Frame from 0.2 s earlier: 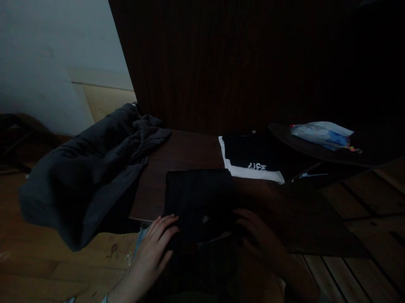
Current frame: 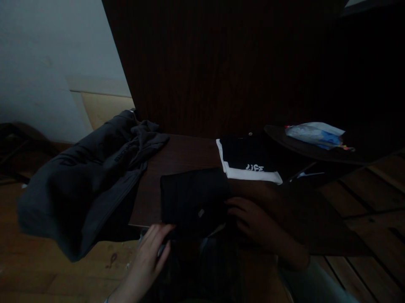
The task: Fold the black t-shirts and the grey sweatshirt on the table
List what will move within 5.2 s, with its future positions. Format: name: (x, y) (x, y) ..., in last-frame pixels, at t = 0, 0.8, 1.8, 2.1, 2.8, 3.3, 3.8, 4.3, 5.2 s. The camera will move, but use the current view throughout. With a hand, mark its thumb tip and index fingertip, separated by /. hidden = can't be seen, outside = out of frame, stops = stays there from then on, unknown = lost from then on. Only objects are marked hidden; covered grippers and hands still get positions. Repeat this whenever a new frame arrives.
folded black t-shirt with small neck label: (194, 202) (188, 191) (191, 188) (190, 189) (194, 190) (198, 204) stops
left hand: (166, 242)/(174, 228) (143, 216)/(139, 210) (152, 200)/(149, 202) (151, 200)/(148, 199) (152, 205)/(157, 202) (163, 223)/(165, 228) (182, 191)/(181, 179) (180, 190)/(178, 178) (183, 193)/(179, 178)
right hand: (239, 218)/(226, 216) (224, 171)/(217, 172) (226, 170)/(221, 169) (225, 171)/(220, 171) (230, 166)/(224, 167) (216, 173)/(214, 169) (213, 176)/(213, 172) (217, 178)/(216, 176) (221, 175)/(218, 173)

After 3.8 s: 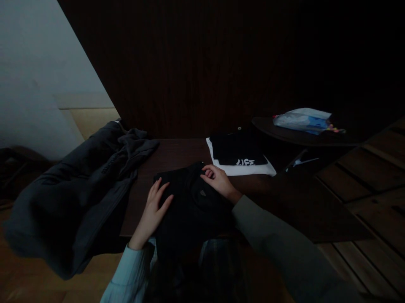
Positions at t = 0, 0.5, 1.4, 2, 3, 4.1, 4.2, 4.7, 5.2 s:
folded black t-shirt with small neck label: (190, 206) (190, 208) (191, 206) (190, 206) (190, 204) (181, 198) (178, 191) (180, 178) (179, 178)
left hand: (170, 196)/(169, 184) (168, 196)/(167, 183) (172, 198)/(169, 183) (172, 198)/(169, 183) (164, 192)/(165, 181) (153, 176)/(151, 176) (147, 175)/(146, 177) stops
right hand: (202, 177)/(202, 172) (207, 178)/(206, 176) (210, 175)/(207, 173) (207, 185)/(205, 169) (211, 187)/(206, 184) (208, 177)/(207, 177) (211, 174)/(209, 174) (210, 174)/(207, 173) (206, 188)/(200, 181)

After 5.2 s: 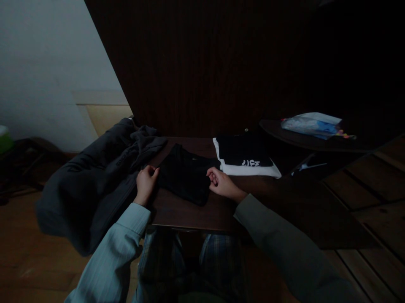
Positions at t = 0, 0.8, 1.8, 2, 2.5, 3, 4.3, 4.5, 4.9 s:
left hand: (158, 169)/(156, 173) (155, 171)/(155, 175) (162, 173)/(160, 178) (163, 178)/(160, 181) (162, 178)/(158, 185) (159, 178)/(156, 175) (157, 178)/(155, 181) (154, 178)/(153, 181) (156, 179)/(152, 183)
right hand: (212, 185)/(207, 178) (210, 175)/(211, 167) (210, 174)/(215, 176) (210, 187)/(217, 185) (211, 176)/(218, 177) (212, 177)/(216, 174) (211, 175)/(207, 169) (211, 175)/(207, 171) (214, 173)/(210, 171)

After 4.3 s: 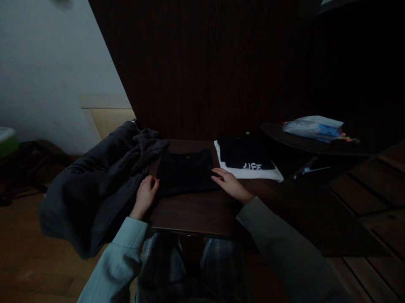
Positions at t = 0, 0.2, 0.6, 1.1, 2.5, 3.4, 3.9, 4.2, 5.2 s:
folded black t-shirt with small neck label: (186, 173) (185, 174) (187, 180) (186, 182) (187, 182) (185, 182) (188, 181) stops
left hand: (158, 180)/(157, 184) (156, 180)/(154, 183) (157, 181)/(154, 185) (158, 177)/(151, 162) (161, 163)/(161, 164) (163, 164)/(162, 165) (163, 164)/(161, 164) (160, 165)/(160, 161) (163, 166)/(163, 163)
right hand: (212, 178)/(208, 171) (212, 178)/(208, 174) (215, 176)/(211, 174) (214, 168)/(212, 164) (203, 166)/(203, 160) (208, 170)/(207, 168) (214, 174)/(210, 170) (215, 162)/(214, 161) (200, 170)/(196, 163)

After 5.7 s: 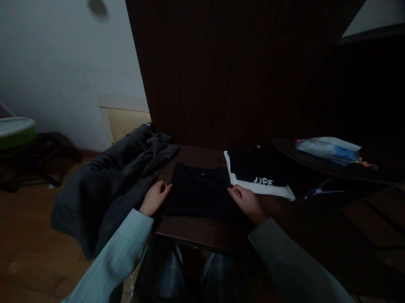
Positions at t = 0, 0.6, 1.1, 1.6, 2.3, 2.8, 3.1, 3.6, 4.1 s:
left hand: (172, 185)/(167, 192) (167, 218)/(164, 213) (167, 217)/(165, 216) (164, 217)/(168, 215) (165, 211)/(162, 214) (167, 217)/(163, 219) (166, 217)/(164, 220) (169, 217)/(166, 213) (167, 214)/(166, 214)
right hand: (228, 190)/(233, 199) (232, 217)/(236, 222) (236, 220)/(238, 220) (236, 220)/(234, 221) (244, 214)/(242, 216) (241, 216)/(240, 218) (240, 218)/(239, 217) (240, 218)/(238, 212) (240, 218)/(237, 211)

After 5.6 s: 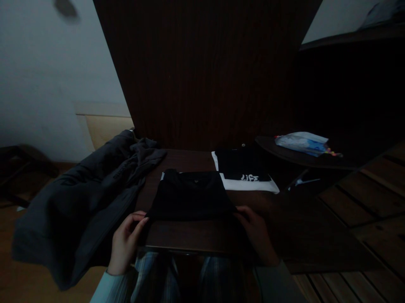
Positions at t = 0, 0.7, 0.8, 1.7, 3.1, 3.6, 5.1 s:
left hand: (149, 219)/(144, 223) (154, 222)/(150, 223) (155, 220)/(150, 223) (157, 209)/(151, 215) (163, 182)/(157, 187) (162, 184)/(159, 187) (155, 184)/(151, 184)
right hand: (235, 213)/(232, 211) (231, 216)/(230, 217) (230, 216)/(230, 218) (228, 208)/(227, 216) (216, 177)/(218, 180) (217, 181)/(217, 173) (207, 181)/(207, 169)

